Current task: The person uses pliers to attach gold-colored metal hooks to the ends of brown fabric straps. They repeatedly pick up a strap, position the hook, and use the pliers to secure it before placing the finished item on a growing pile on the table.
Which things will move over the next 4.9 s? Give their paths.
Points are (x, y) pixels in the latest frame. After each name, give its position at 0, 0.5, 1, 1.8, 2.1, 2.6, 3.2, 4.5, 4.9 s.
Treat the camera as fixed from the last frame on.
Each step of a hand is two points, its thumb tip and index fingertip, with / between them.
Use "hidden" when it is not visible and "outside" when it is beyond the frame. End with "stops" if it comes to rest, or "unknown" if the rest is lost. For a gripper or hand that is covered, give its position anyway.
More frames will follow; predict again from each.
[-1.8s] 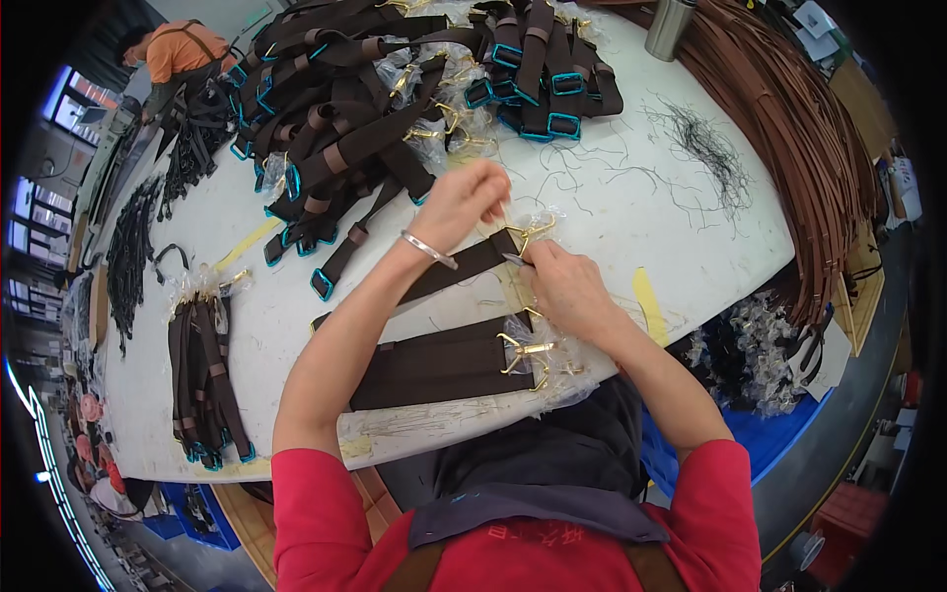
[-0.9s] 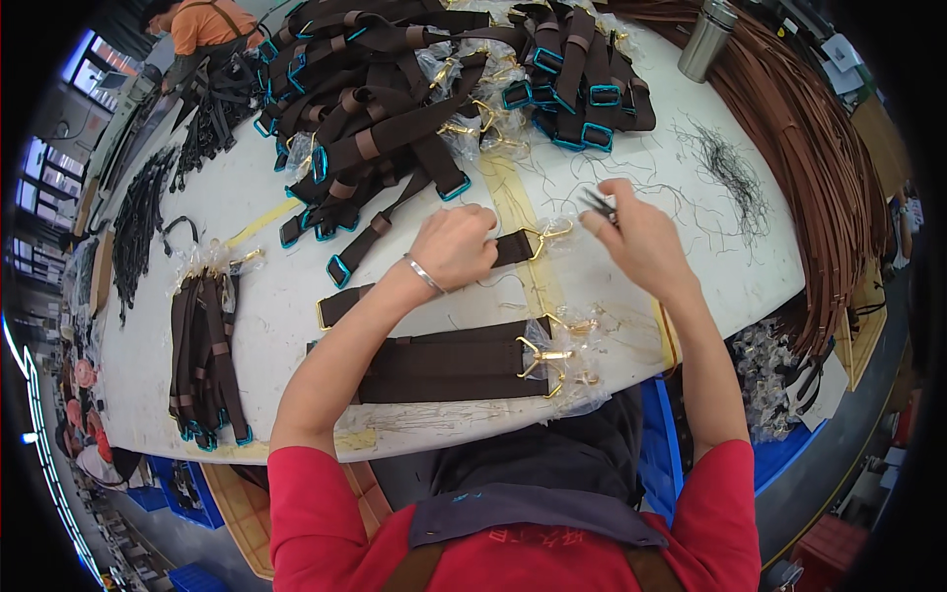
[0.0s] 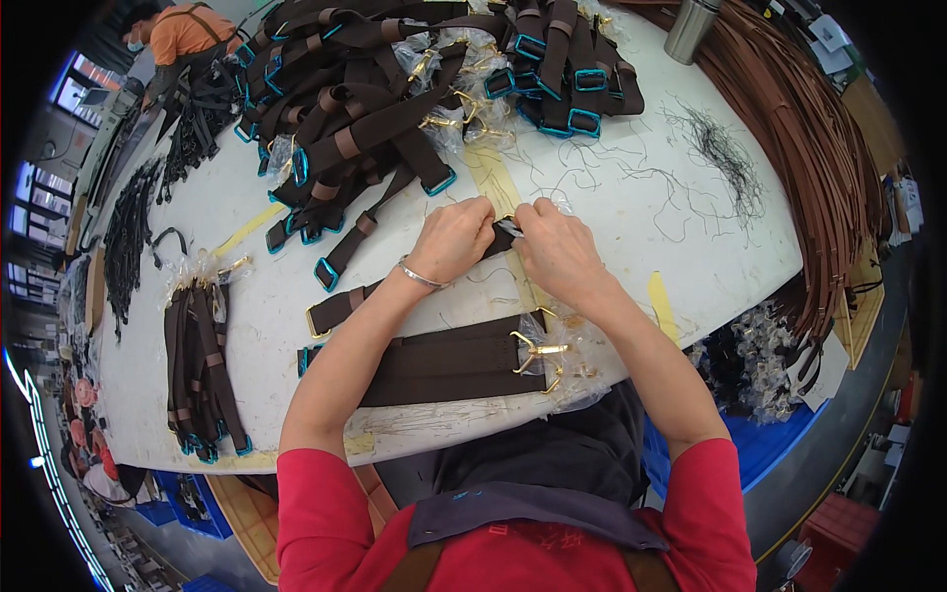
thread snips with orange cord: (513, 229) (510, 227) (508, 230) (529, 262) (544, 265) (525, 255) (522, 251) hidden (606, 216)
brown strap with gold hook: (423, 271) (425, 271) (425, 270) (435, 265) (431, 267) (429, 274) (428, 278) (435, 249) (415, 344)
left hand: (487, 220)/(484, 220) (486, 221)/(484, 217) (486, 219)/(484, 216) (518, 187)/(511, 183) (502, 259)/(490, 238) (502, 242)/(492, 241) (506, 238)/(497, 239) (403, 279)/(389, 256) (407, 375)/(391, 309)
right hand: (526, 245)/(528, 227) (527, 245)/(524, 226) (519, 243)/(521, 227) (533, 269)/(540, 253) (546, 274)/(554, 257) (542, 270)/(541, 253) (543, 271)/(541, 251) (590, 209)/(600, 221) (571, 246)/(574, 220)

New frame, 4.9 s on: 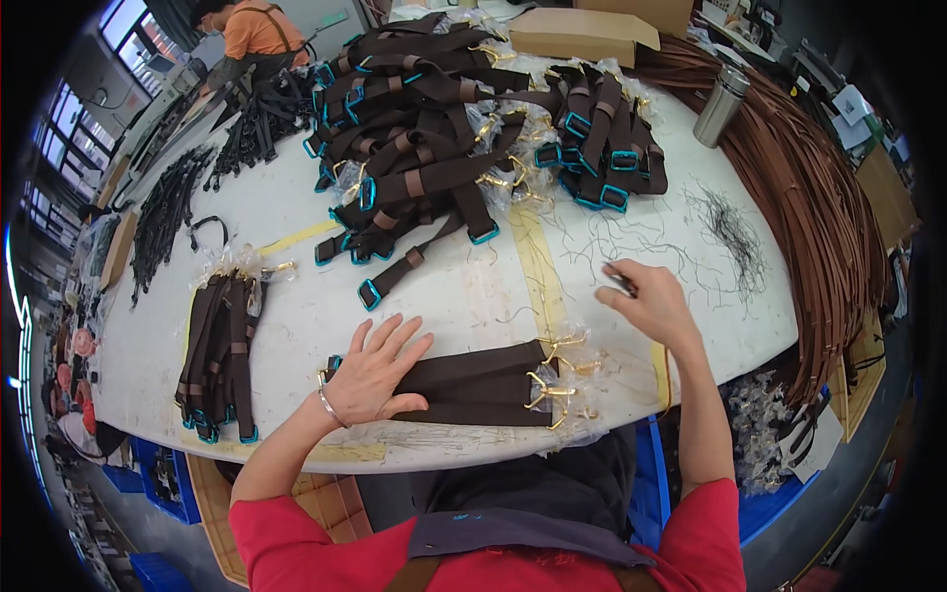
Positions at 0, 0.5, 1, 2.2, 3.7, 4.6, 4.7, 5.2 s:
thread snips with orange cord: (623, 281) (667, 260) (558, 254) (573, 293) (561, 276) (565, 270) (567, 294) (570, 333)
brown strap with gold hook: (448, 366) (469, 368) stops
brown strap with gold hook and blue buckle: (419, 253) (433, 233) (440, 199) (446, 313) stops
left hand: (429, 396)/(427, 335) (458, 212)/(454, 215) (448, 190)/(468, 195) (532, 284)/(534, 274) (523, 264)/(523, 265) (521, 260)/(521, 263) (521, 254)/(524, 261) (529, 307)/(529, 296)
right hand: (590, 303)/(595, 282) (651, 264)/(659, 253) (529, 272)/(522, 245) (573, 303)/(579, 287) (570, 288)/(563, 274) (569, 285)/(562, 270) (577, 303)/(571, 284) (568, 345)/(567, 328)

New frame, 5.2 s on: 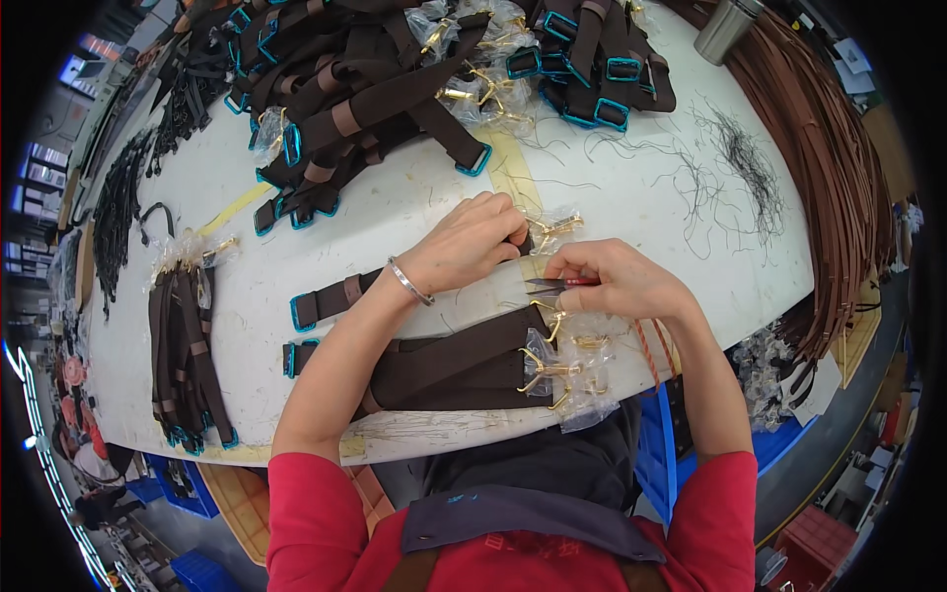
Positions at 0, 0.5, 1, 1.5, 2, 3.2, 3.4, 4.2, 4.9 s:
thread snips with orange cord: (564, 284) (552, 262) (551, 258) (542, 255) (540, 257) (572, 201) (572, 204) (570, 211) (537, 243)
left hand: (510, 254)/(509, 240) (517, 240)/(518, 230) (523, 237)/(523, 220) (521, 235)/(519, 218) (505, 250)/(500, 245) (497, 235)/(496, 222) (506, 231)/(516, 215) (514, 229)/(512, 225) (504, 236)/(510, 227)
right hand: (563, 300)/(560, 277) (555, 274)/(562, 253) (557, 268)/(557, 251) (558, 268)/(554, 250) (550, 269)/(550, 252) (570, 216)/(581, 199) (567, 215)/(578, 201) (568, 226)/(580, 209) (541, 254)/(559, 243)

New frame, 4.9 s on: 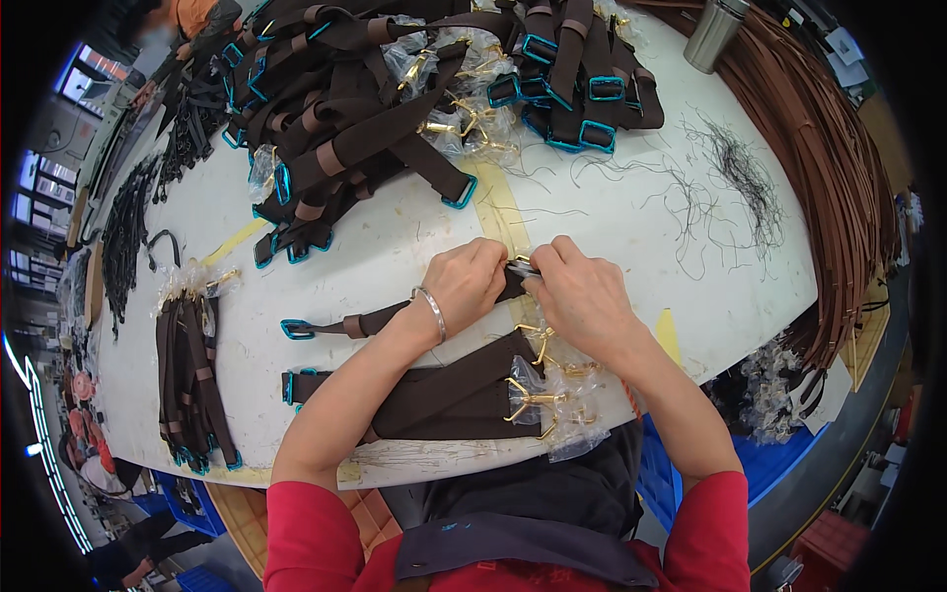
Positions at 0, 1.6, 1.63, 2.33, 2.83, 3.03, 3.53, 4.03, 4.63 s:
thread snips with orange cord: (527, 272) (532, 272) (533, 277) (531, 296) (642, 249) (582, 272) (555, 309) (543, 292) (541, 283)
brown strap with gold hook and blue buckle: (405, 311) (409, 309) (408, 309) (405, 310) (425, 309) (409, 308) (407, 309) stops
left hand: (495, 266)/(500, 257) (488, 262)/(496, 256) (489, 262)/(497, 256) (507, 271)/(507, 265) (512, 264)/(517, 250) (520, 297)/(528, 279) (519, 277)/(517, 269) (525, 276)/(523, 271) (526, 275)/(526, 272)
right hand: (531, 284)/(549, 272) (538, 289)/(549, 276) (544, 292)/(554, 278) (547, 310)/(553, 299) (625, 235)/(618, 233) (569, 285)/(577, 270) (556, 321)/(566, 310) (559, 304)/(562, 295) (560, 292)/(552, 279)

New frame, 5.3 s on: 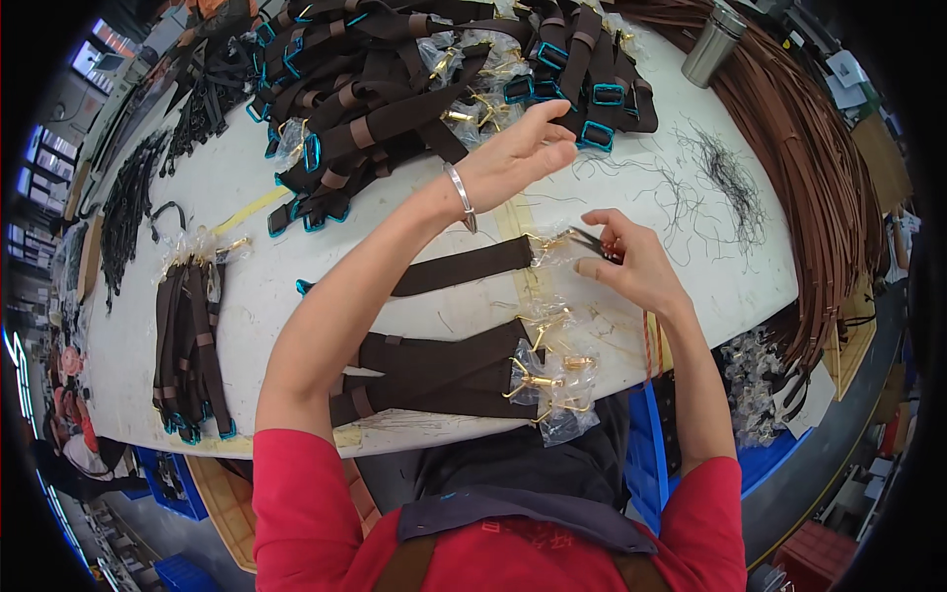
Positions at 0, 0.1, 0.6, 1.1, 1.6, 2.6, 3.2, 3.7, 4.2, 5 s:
thread snips with orange cord: (596, 246) (588, 247) (602, 304) (622, 279) (617, 280) (707, 190) (636, 271) (738, 203) (558, 195) (609, 218)
brown strap with gold hook and blue buckle: (428, 275) (428, 275) (419, 323) (420, 332) (156, 161) hidden hidden hidden hidden hidden
small stack of brown straps: (435, 377) (435, 377) (435, 377) (436, 370) (141, 178) (197, 335) stops
loose black thread scraps: (676, 194) (676, 194) (676, 194) hidden hidden (733, 173) (721, 155) (737, 177) (720, 162) (720, 162)
left hand: (572, 146)/(567, 133) (535, 232)/(534, 189) (380, 421)/(380, 309) (381, 389)/(376, 361) (95, 196)/(97, 172) (363, 304)/(343, 258) (590, 206)/(583, 165) (747, 175)/(738, 158) (605, 26)/(592, 14) (568, 19)/(555, 11)
right hand: (580, 271)/(582, 234) (580, 260)/(583, 222) (587, 320)/(598, 302) (604, 284)/(611, 270) (603, 282)/(607, 273) (690, 197)/(702, 184) (645, 269)/(652, 225) (733, 215)/(751, 198) (557, 211)/(568, 170) (597, 223)/(609, 176)

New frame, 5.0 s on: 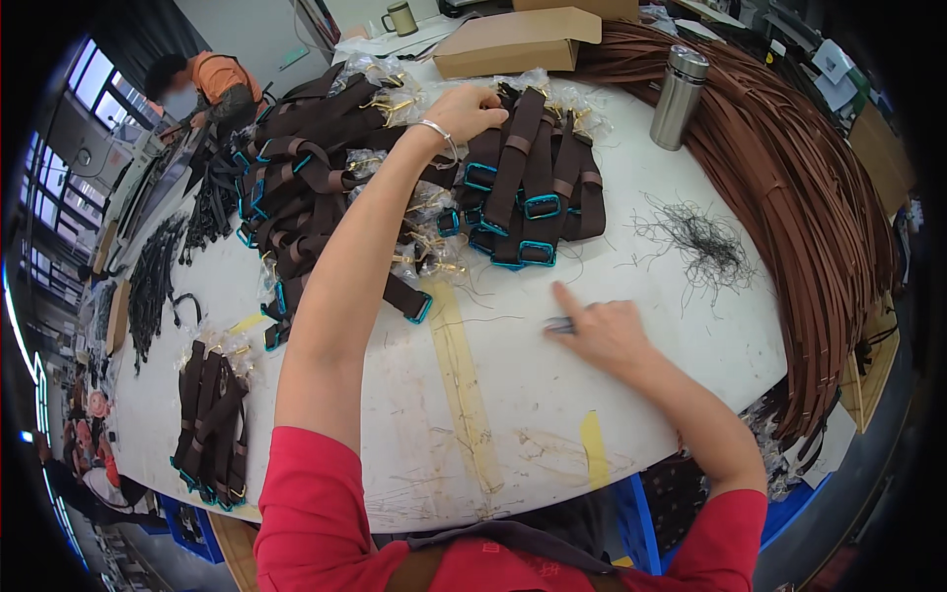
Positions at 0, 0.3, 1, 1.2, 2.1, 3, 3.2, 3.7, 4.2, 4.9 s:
thread snips with orange cord: (562, 327) (734, 222) (620, 175) (633, 182) hidden hidden (489, 382) (538, 404) (514, 385) (573, 463)
bundle of brown straps with blue buckles: (530, 175) (530, 175) (552, 182) (561, 192) (554, 202) (336, 382) (341, 383) (324, 407) (271, 468) (271, 468)
brown strap with gold hook and blue buckle: hidden hidden hidden hidden hidden (403, 373) (406, 372) (415, 385) (397, 426) (398, 454)
loose black thread scraps: (688, 240) (706, 232) (711, 242) stops
left hand: (503, 117)/(494, 106) (504, 82)/(494, 81) (548, 137)/(512, 145) (557, 134)/(524, 149) (587, 122)/(580, 137) (348, 382)/(326, 340) (364, 387)/(346, 336) (396, 413)/(367, 346) (366, 246)/(361, 234) (388, 456)/(381, 450)
right hand: (548, 335)/(563, 282) (718, 227)/(738, 223) (601, 167)/(585, 179) (620, 171)/(602, 180) (599, 140)/(572, 140) (431, 420)/(454, 409) (483, 403)/(494, 377) (551, 401)/(548, 392) (480, 375)/(460, 368) (557, 475)/(559, 452)

